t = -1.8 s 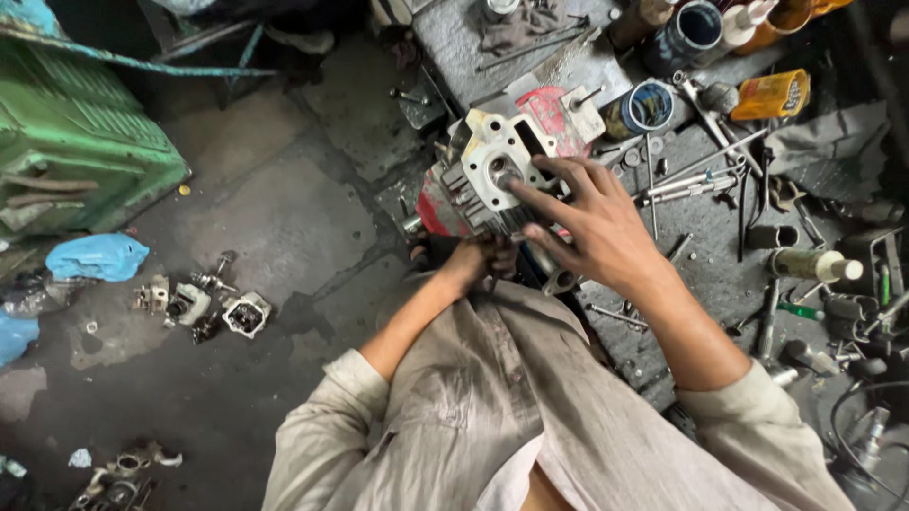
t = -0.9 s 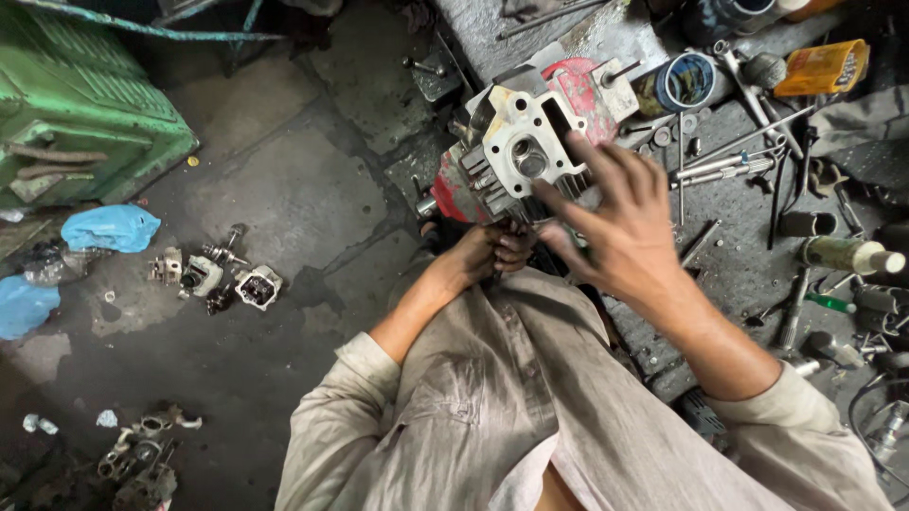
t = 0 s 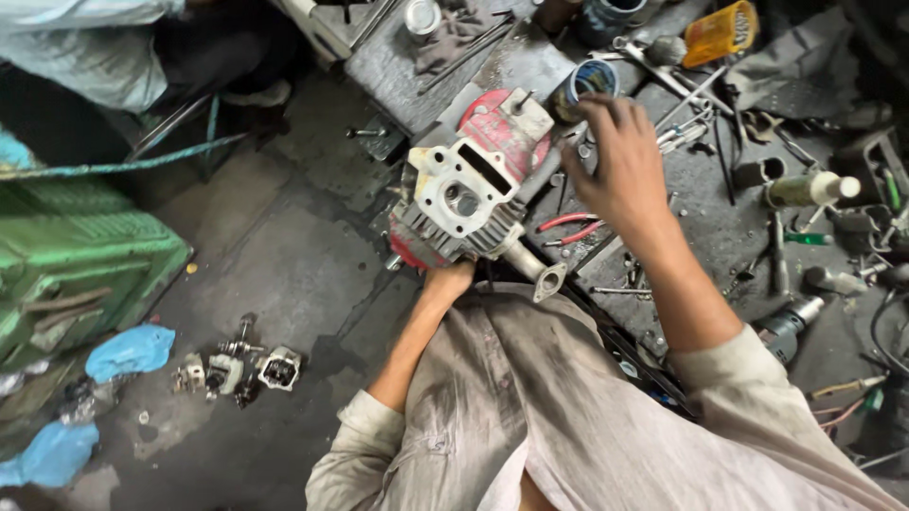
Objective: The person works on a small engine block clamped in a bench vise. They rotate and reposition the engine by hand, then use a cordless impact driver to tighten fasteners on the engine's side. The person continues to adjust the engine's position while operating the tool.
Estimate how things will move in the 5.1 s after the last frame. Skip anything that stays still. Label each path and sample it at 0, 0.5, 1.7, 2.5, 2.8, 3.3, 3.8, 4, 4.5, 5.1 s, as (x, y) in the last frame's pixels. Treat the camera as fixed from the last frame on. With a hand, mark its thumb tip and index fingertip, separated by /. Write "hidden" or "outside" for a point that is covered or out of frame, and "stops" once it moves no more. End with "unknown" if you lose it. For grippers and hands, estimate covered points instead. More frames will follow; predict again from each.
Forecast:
left hand: (476, 248)/(475, 234) (478, 253)/(474, 247) (477, 250)/(473, 232) (482, 250)/(483, 230) (487, 230)/(485, 206) (497, 243)/(499, 230) (498, 246)/(490, 226) (496, 242)/(491, 225) (491, 239)/(498, 251) (501, 246)/(492, 226)
right hand: (564, 148)/(578, 107) (594, 114)/(599, 95) outside (645, 67)/outside (505, 235)/(476, 174) (503, 240)/(468, 190) (552, 200)/(555, 177) (534, 235)/(520, 201) (494, 252)/(475, 193) (497, 265)/(481, 198)

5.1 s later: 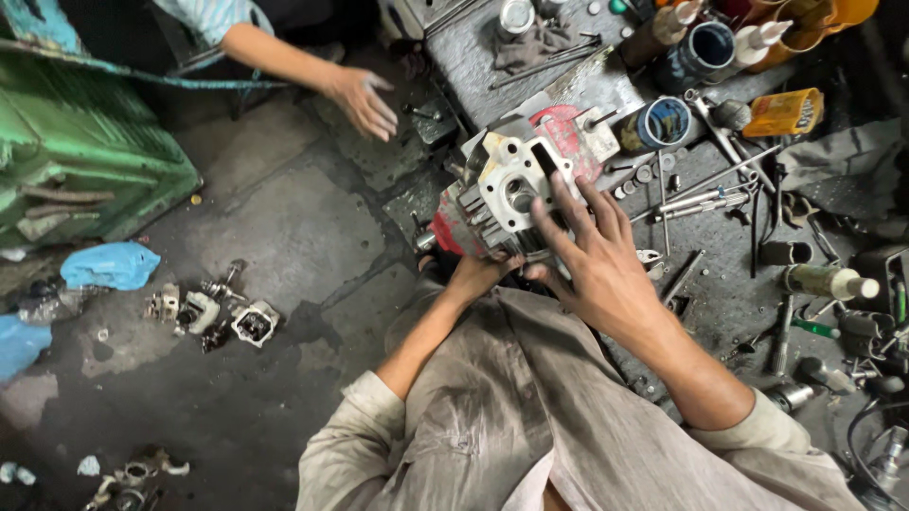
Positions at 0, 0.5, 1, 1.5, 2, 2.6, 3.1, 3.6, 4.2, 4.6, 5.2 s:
left hand: (520, 257)/(516, 236) (501, 251)/(513, 252) (506, 256)/(510, 250) (499, 261)/(501, 249) (502, 262)/(509, 245) (503, 238)/(499, 218) (478, 263)/(484, 254) (407, 226)/(398, 242) (426, 51)/(448, 75) (433, 54)/(456, 89) (401, 20)/(422, 26)
right hand: (530, 269)/(534, 200) (619, 22)/outside (514, 50)/outside (573, 13)/outside (594, 225)/(585, 189) (522, 256)/(520, 188) (606, 231)/(608, 202) (617, 197)/(615, 180) (697, 267)/(694, 264) (690, 286)/(685, 286) (637, 212)/(651, 209)

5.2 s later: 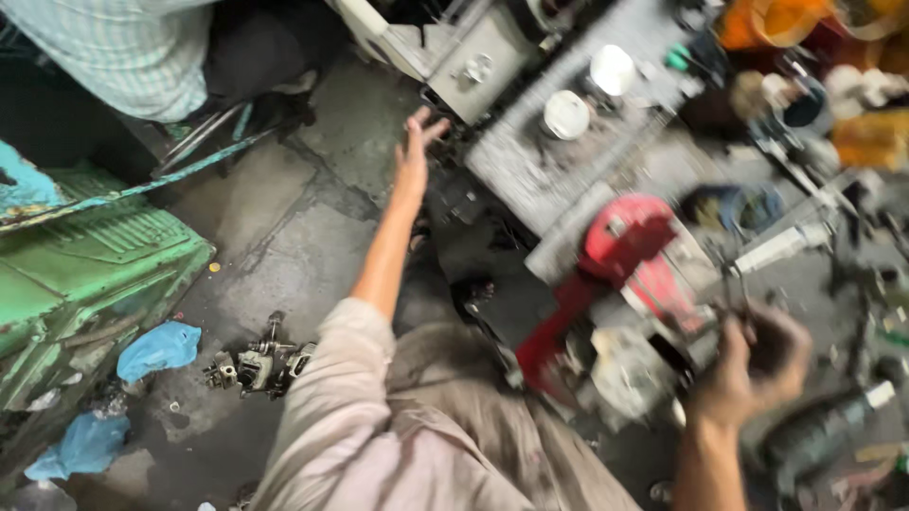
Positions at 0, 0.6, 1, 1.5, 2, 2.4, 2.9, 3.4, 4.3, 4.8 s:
left hand: (414, 108)/(430, 92) (596, 407)/(636, 374) (594, 407)/(623, 344) (588, 443)/(607, 402) (630, 422)/(624, 367) (649, 397)/(608, 371) (680, 420)/(608, 405) (569, 342)/(553, 312) (578, 497)/(595, 425) (597, 447)/(660, 381)
right hand: (733, 313)/(751, 314) (758, 392)/(796, 389) (738, 419)/(767, 418) (740, 395)/(773, 391) (721, 354)/(749, 341) (736, 346)/(757, 331) (720, 353)/(738, 341) (665, 374)/(669, 363) (600, 342)/(594, 322) (565, 320)/(565, 306)

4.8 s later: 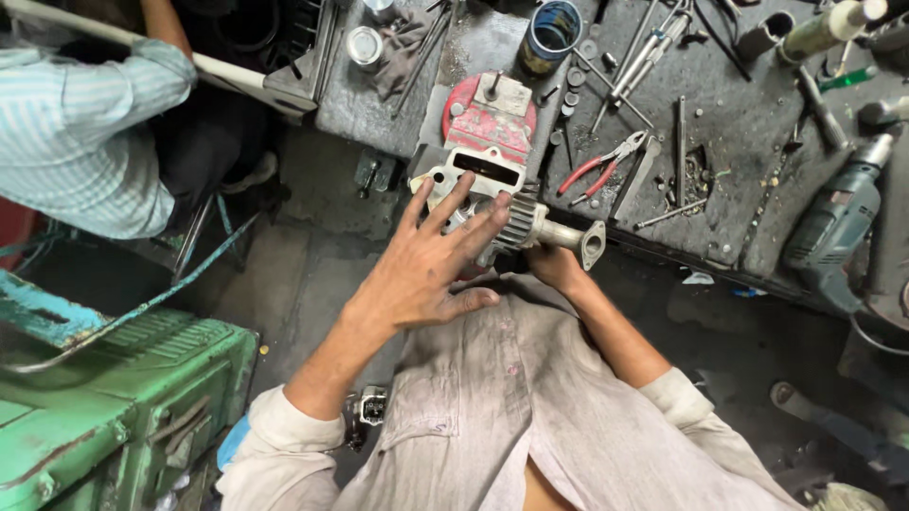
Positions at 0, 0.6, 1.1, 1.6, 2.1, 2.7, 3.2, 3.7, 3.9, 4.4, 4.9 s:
left hand: (503, 300)/(507, 204) (564, 280)/(485, 204) (598, 258)/(501, 215) (535, 284)/(519, 277) (487, 234)/(478, 218) (529, 233)/(529, 216) (523, 239)/(521, 223) (524, 230)/(522, 213) (523, 233)/(520, 217) (522, 234)/(520, 219) (534, 223)/(531, 207)
right hand: (524, 240)/(514, 226) (522, 234)/(503, 226) (517, 227)/(503, 219) (535, 230)/(516, 205) (535, 224)/(518, 216) (507, 182)/(543, 135) (527, 164)/(551, 131) (508, 196)/(499, 180) (508, 188)/(545, 142) (527, 168)/(536, 137) (515, 189)/(521, 155)

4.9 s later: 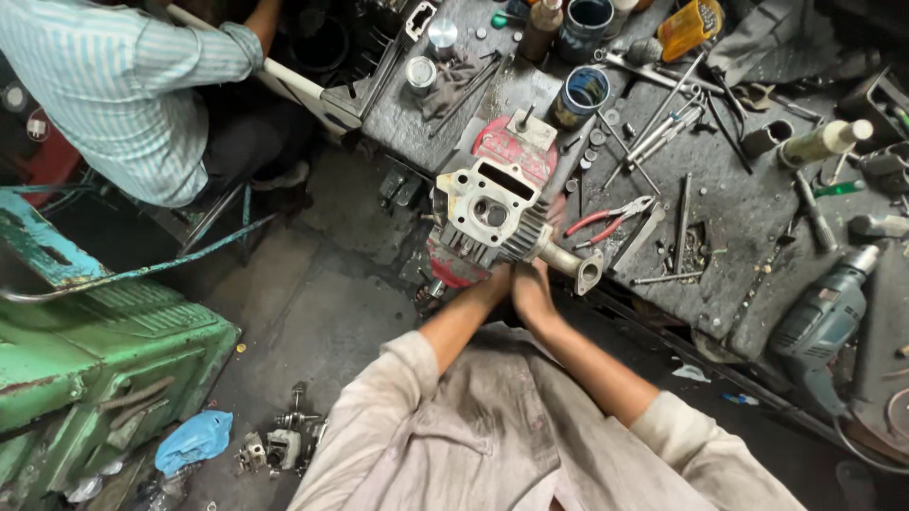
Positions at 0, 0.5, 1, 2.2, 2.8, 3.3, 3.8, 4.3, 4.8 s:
left hand: (536, 269)/(537, 255) (534, 268)/(534, 256) (531, 278)/(529, 265) (531, 277)/(529, 265) (530, 274)/(528, 264) (535, 273)/(534, 263) (540, 279)/(538, 269) (536, 289)/(534, 278) (535, 288)/(532, 277)
right hand: (526, 226)/(537, 199) (512, 236)/(505, 218) (534, 203)/(556, 182) (539, 208)/(580, 189) (516, 234)/(511, 215) (510, 251)/(504, 247) (518, 237)/(538, 215) (531, 208)/(575, 185) (533, 204)/(571, 180)

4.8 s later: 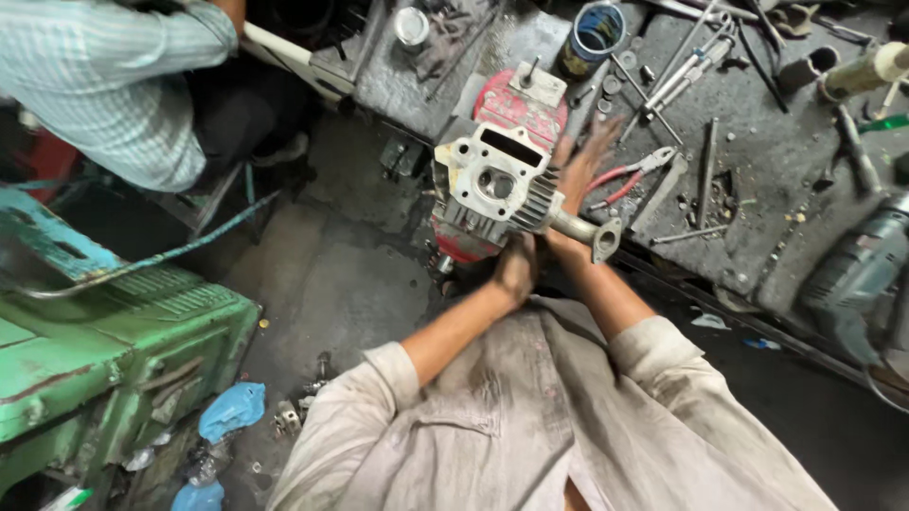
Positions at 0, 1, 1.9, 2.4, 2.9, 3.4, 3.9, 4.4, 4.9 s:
teal electric drill: (859, 265) (859, 265) (859, 265) (859, 265) (832, 244) (793, 251) (659, 307) (602, 285) (580, 270)
left hand: (549, 250)/(544, 239) (480, 259)/(490, 264) (563, 262)/(572, 264) (626, 266)/(619, 262) (654, 207)/(661, 217) (786, 259)/(768, 232) (694, 314)/(676, 277) (622, 277)/(607, 266) (590, 243)/(583, 245)
right hand: (543, 164)/(583, 135) (523, 230)/(520, 227) (613, 262)/(611, 235) (803, 279)/(853, 266) (778, 249)/(862, 239) (749, 279)/(815, 232) (668, 314)/(643, 295) (629, 297)/(614, 273) (605, 292)/(603, 279)

